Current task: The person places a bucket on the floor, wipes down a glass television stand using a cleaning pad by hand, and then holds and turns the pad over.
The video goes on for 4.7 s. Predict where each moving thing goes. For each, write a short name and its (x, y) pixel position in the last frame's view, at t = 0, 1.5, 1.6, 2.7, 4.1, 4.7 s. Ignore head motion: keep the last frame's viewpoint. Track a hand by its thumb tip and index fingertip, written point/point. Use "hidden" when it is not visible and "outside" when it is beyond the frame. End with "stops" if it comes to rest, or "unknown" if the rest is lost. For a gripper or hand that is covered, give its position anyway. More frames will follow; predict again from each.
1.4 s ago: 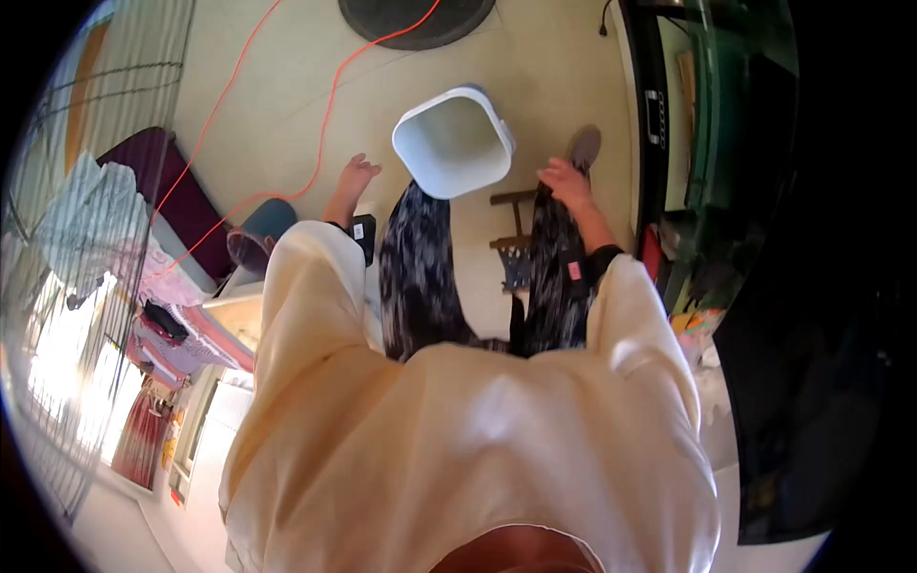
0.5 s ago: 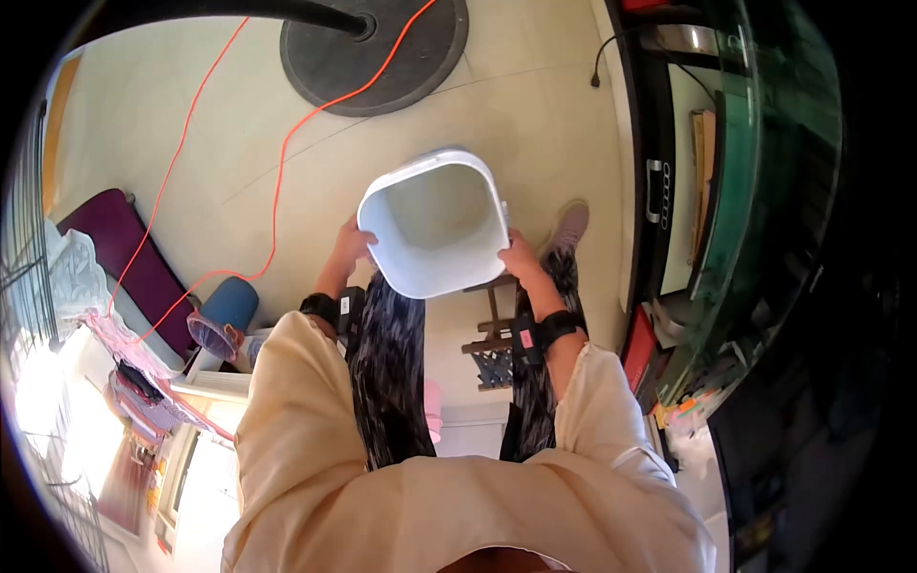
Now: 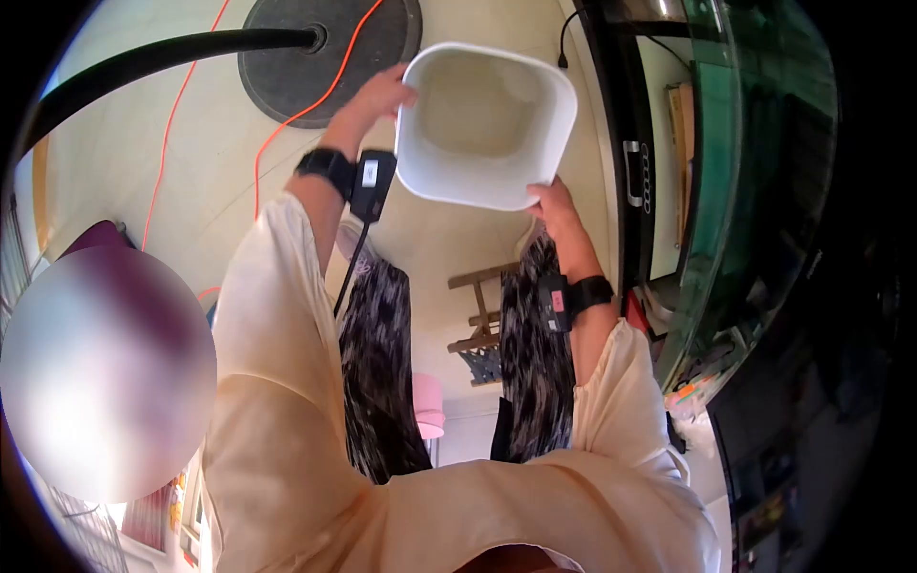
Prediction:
white plastic bucket: (484, 126) (479, 102) stops
dark gray and pink cleaning pad: hidden hidden hidden (706, 368) (807, 136) (818, 114)
left hand: (410, 100)/(417, 74) (448, 208)/(454, 190) (445, 211)/(451, 194) (494, 358)/(476, 333) (595, 255)/(618, 207) (602, 253)/(622, 207)
right hand: (528, 187)/(532, 173) (474, 345)/(458, 328) (466, 336)/(455, 324) (691, 364)/(713, 366) (795, 142)/(808, 117) (817, 109)/(829, 116)

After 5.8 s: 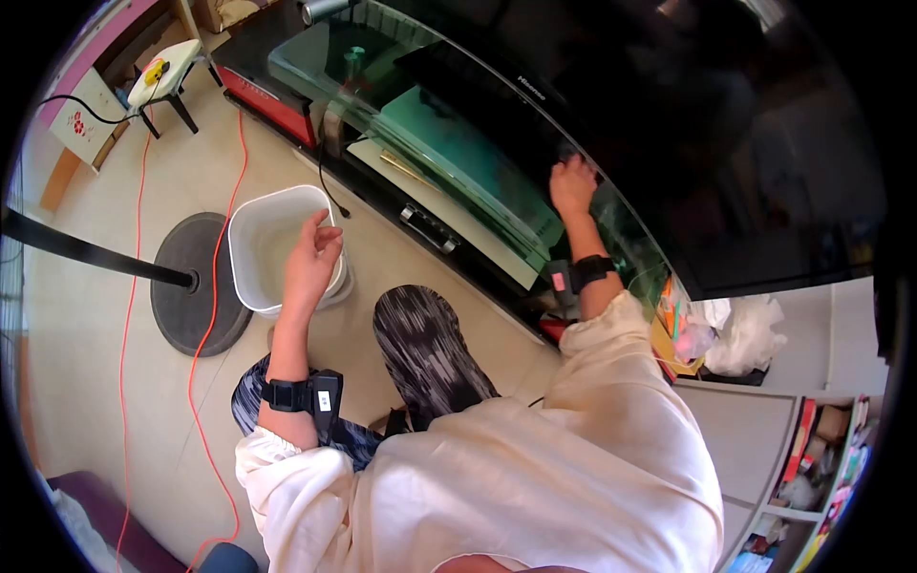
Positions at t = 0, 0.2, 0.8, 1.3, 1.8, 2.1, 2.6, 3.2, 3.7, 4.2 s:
dark gray and pink cleaning pad: (572, 156) (522, 130) (550, 243) (375, 90) (282, 54) (347, 20) hidden hidden hidden (314, 61)
left hand: (336, 241)/(325, 213) (343, 242)/(334, 213) (335, 251)/(323, 221) (325, 245)/(309, 213) (311, 235)/(293, 205) (308, 226)/(291, 197) (307, 242)/(287, 210) (320, 241)/(303, 212) (320, 260)/(301, 225) (316, 267)/(296, 233)
right hand: (558, 164)/(574, 152) (512, 163)/(523, 139) (553, 281)/(555, 252) (372, 122)/(371, 89) (284, 74)/(269, 55) (340, 35)/(352, 21) (394, 32)/(403, 23) (396, 31)/(406, 22) (384, 56)/(398, 43) (315, 70)/(316, 48)

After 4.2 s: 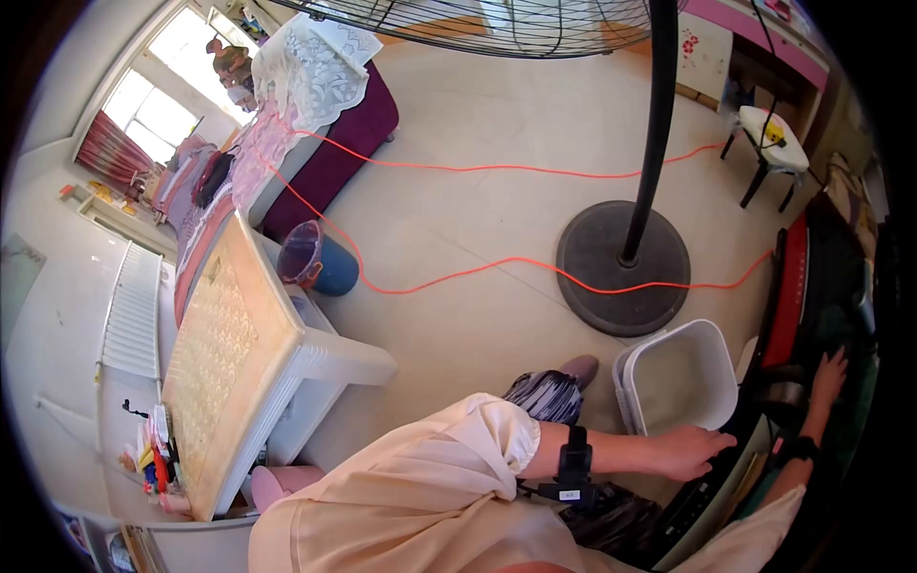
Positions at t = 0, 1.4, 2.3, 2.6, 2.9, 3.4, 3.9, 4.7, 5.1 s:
dark gray and pink cleaning pad: (835, 348) (830, 324) outside (700, 537) (767, 424) (801, 363) (793, 400) outside (633, 545)
left hand: (702, 468)/(729, 442) (720, 459)/(745, 431) (722, 450)/(745, 427) (721, 452)/(745, 426) (726, 447)/(750, 422) (722, 454)/(746, 427) (721, 456)/(745, 437) stops
right hand: (829, 354)/(844, 344) (815, 336)/(818, 332) outside (700, 560)/(708, 550) (772, 440)/(775, 427) (798, 372)/(808, 367) (790, 408)/(800, 402) outside (644, 554)/(641, 547)

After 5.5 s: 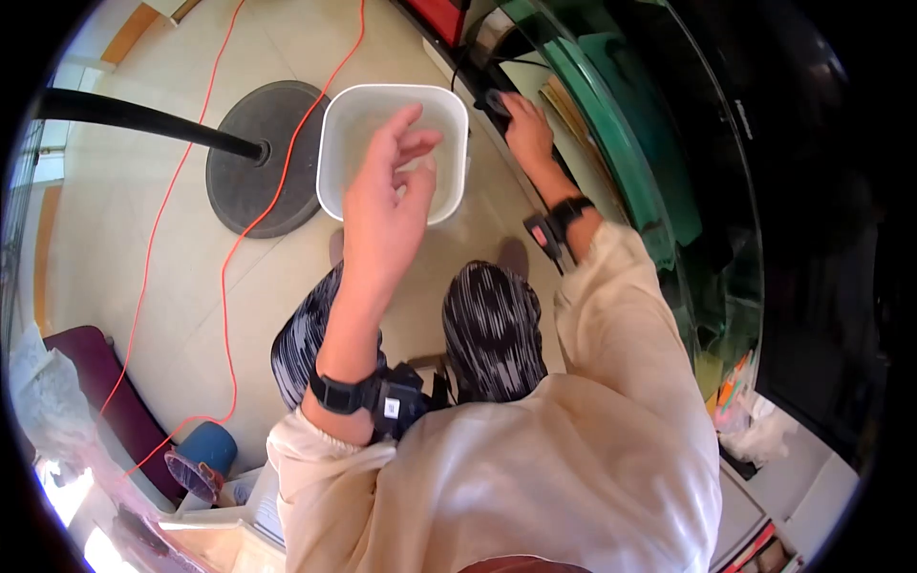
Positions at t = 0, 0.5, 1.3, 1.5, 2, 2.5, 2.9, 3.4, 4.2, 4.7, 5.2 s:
dark gray and pink cleaning pad: (497, 105) (514, 125) (513, 161) (533, 202) (475, 94) (553, 238) (580, 329) (591, 316) (575, 292) (583, 234) (583, 231)
left hand: (426, 162)/(416, 110) (430, 174)/(417, 121) (446, 173)/(436, 128) (457, 183)/(447, 134) (434, 180)/(418, 131) (454, 179)/(442, 142) (460, 174)/(447, 139) (464, 174)/(450, 141) (456, 177)/(448, 137) (454, 180)/(444, 136) (464, 181)/(454, 136)
right hand: (514, 117)/(502, 94) (521, 147)/(521, 138) (524, 192)/(526, 179) (540, 230)/(546, 225) (475, 126)/(468, 110) (571, 273)/(569, 264) (578, 337)/(578, 331) (585, 319)/(586, 315) (568, 300)/(573, 296) (600, 244)/(595, 236) (607, 230)/(594, 228)

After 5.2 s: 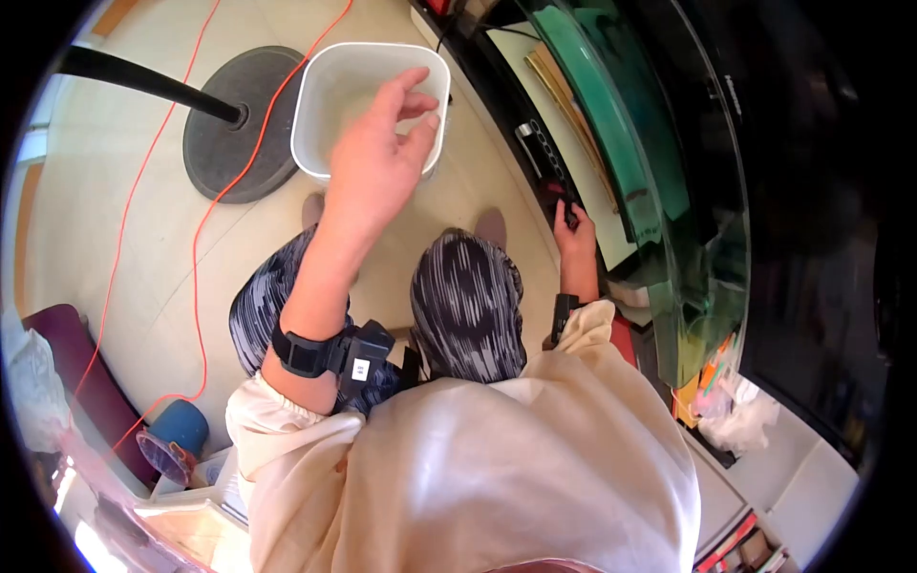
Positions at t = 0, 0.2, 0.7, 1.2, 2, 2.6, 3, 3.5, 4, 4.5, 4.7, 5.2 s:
dark gray and pink cleaning pad: (562, 201) (533, 138) (473, 38) (556, 183) (575, 277) (532, 163) (730, 236) (653, 46) outside (665, 25) (668, 26) outside
left hand: (429, 118)/(421, 74) (417, 117)/(412, 74) (436, 110)/(426, 66) (420, 109)/(410, 71) (497, 143)/(498, 98) (513, 158)/(519, 116) (517, 182)/(537, 129) (505, 167)/(515, 106) unknown
right hand: (587, 200)/(573, 199) (532, 139)/(537, 148) (467, 40)/(478, 47) (574, 192)/(569, 190) (599, 281)/(594, 259) (543, 182)/(561, 134) (712, 241)/(744, 229) (636, 54)/(669, 41) outside (621, 30)/(658, 15) (636, 6)/(673, 9) outside

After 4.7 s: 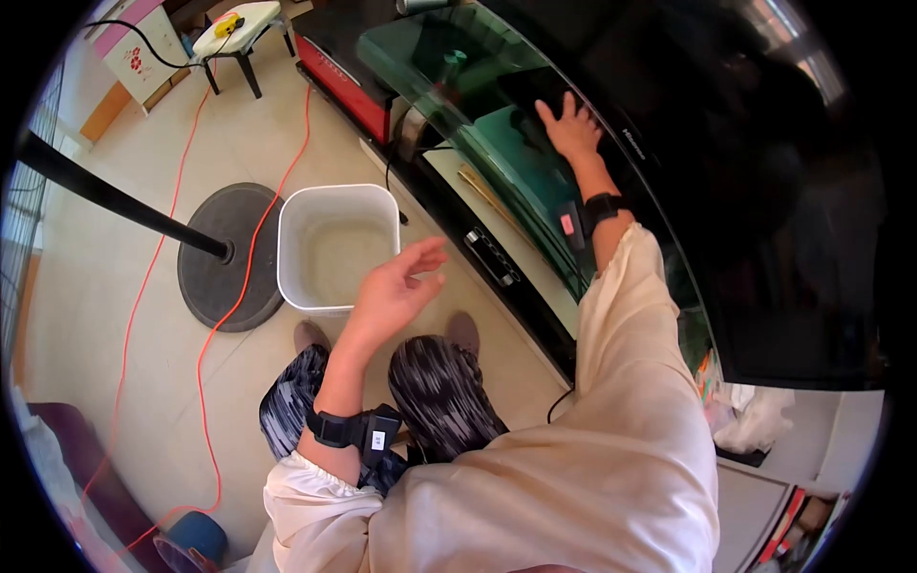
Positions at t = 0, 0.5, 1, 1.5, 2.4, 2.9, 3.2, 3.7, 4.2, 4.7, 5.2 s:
dark gray and pink cleaning pad: (567, 110) (531, 73) (607, 218) (654, 227) (649, 238) (576, 121) (607, 159) (626, 231) (461, 80) (382, 48) (550, 198)
left hand: (439, 278)/(441, 240) (435, 282)/(438, 242) (436, 277)/(439, 241) (432, 278)/(434, 245) (434, 281)/(438, 245) (431, 278)/(434, 242) (435, 275)/(436, 241) (427, 281)/(430, 245) (418, 277)/(419, 237) (385, 254)/(376, 218) (366, 253)/(359, 230)
right hand: (538, 103)/(570, 91) (496, 93)/(519, 68) (580, 262)/(596, 229) (634, 248)/(648, 227) (606, 238)/(639, 229) (544, 120)/(566, 104) (575, 175)/(600, 157) (601, 259)/(613, 236) (444, 107)/(446, 85) (389, 67)/(372, 54) (555, 243)/(539, 219)

